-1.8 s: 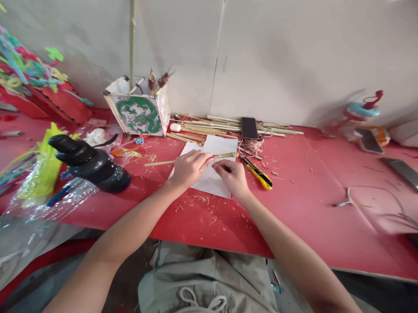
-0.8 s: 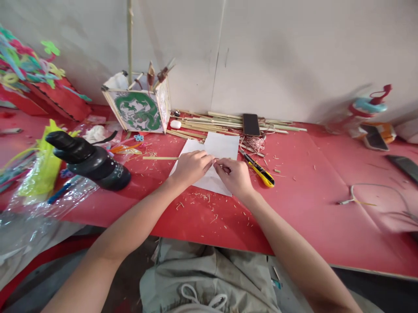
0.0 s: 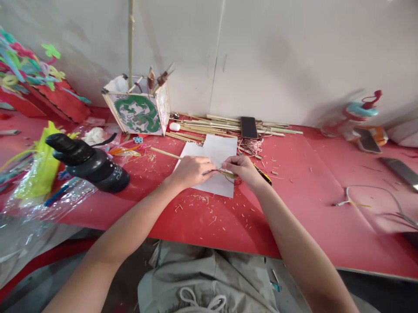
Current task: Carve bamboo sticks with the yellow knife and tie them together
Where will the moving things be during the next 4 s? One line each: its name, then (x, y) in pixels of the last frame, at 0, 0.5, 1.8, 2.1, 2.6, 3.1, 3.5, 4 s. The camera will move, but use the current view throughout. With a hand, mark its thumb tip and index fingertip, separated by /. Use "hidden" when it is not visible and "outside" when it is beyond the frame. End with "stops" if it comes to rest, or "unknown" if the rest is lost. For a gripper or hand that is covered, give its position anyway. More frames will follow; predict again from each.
bamboo stick with flat tip: (195, 163) (186, 160) (190, 160) (191, 160) (194, 161) stops
reddish-brown cord: (226, 176) (221, 168) (223, 168) (221, 170) (224, 165) (222, 170) (218, 173) (216, 176)
left hand: (217, 172)/(215, 170) (211, 160)/(208, 161) (212, 160)/(210, 158) (212, 159)/(211, 159) (213, 160)/(213, 160) (215, 164)/(214, 163) (214, 165)/(209, 166) (214, 162)/(211, 159)
right hand: (221, 164)/(224, 170) (216, 168)/(211, 166) (216, 165)/(212, 164) (213, 167)/(209, 167) (216, 163)/(215, 167) (213, 165)/(212, 174) (210, 171)/(208, 177) (209, 174)/(203, 174)

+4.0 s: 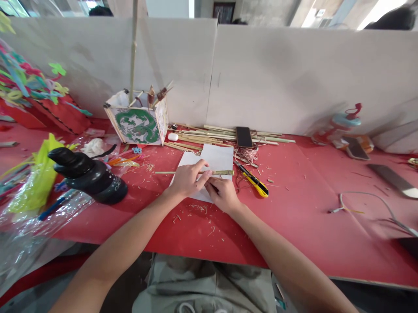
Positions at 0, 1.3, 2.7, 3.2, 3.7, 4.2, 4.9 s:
bamboo stick with flat tip: (195, 172) (188, 167) (190, 173) (185, 170) stops
reddish-brown cord: (214, 185) (208, 173) (218, 179) (222, 177) (226, 177) (225, 180) (224, 171)
left hand: (210, 171)/(208, 168) (205, 165)/(207, 165) (213, 178)/(211, 178) (207, 166)/(205, 168) stops
right hand: (207, 183)/(200, 183) (210, 182)/(206, 186) (219, 172)/(221, 182) (217, 173)/(212, 173) (221, 168)/(222, 163) (221, 169)/(218, 168) (218, 170)/(217, 165)

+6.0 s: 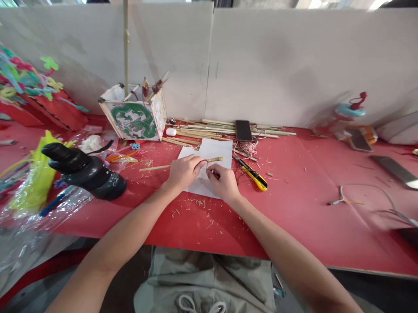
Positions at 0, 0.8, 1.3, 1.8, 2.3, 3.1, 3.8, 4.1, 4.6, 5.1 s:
bamboo stick with flat tip: (183, 164) (195, 167) (191, 165) stops
reddish-brown cord: (214, 172) (223, 176) (215, 167) (214, 164) (213, 162) stops
left hand: (206, 162)/(204, 162) (213, 173)/(209, 169) (210, 167)/(208, 163) (209, 167)/(214, 160) (208, 165)/(211, 159) (208, 165)/(209, 160) (207, 165)/(209, 162) (206, 163)/(208, 157) (208, 166)/(209, 163) (207, 164)/(206, 159)
right hand: (208, 172)/(206, 173) (221, 169)/(223, 172) (215, 170)/(218, 173) (212, 165)/(213, 170) stops

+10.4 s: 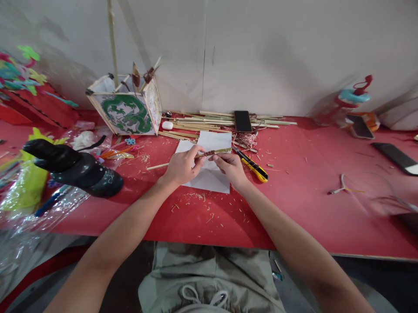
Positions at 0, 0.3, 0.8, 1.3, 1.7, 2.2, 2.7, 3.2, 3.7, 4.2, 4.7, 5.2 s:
right hand: (213, 155)/(209, 161) (212, 155)/(209, 161) (213, 155)/(209, 161) (212, 156)/(210, 162) (212, 156)/(208, 161) (211, 158)/(208, 163) (211, 157)/(208, 163) (209, 160)/(205, 165) (206, 165)/(200, 167) (212, 157)/(208, 162) (214, 155)/(212, 163) (213, 156)/(211, 164)

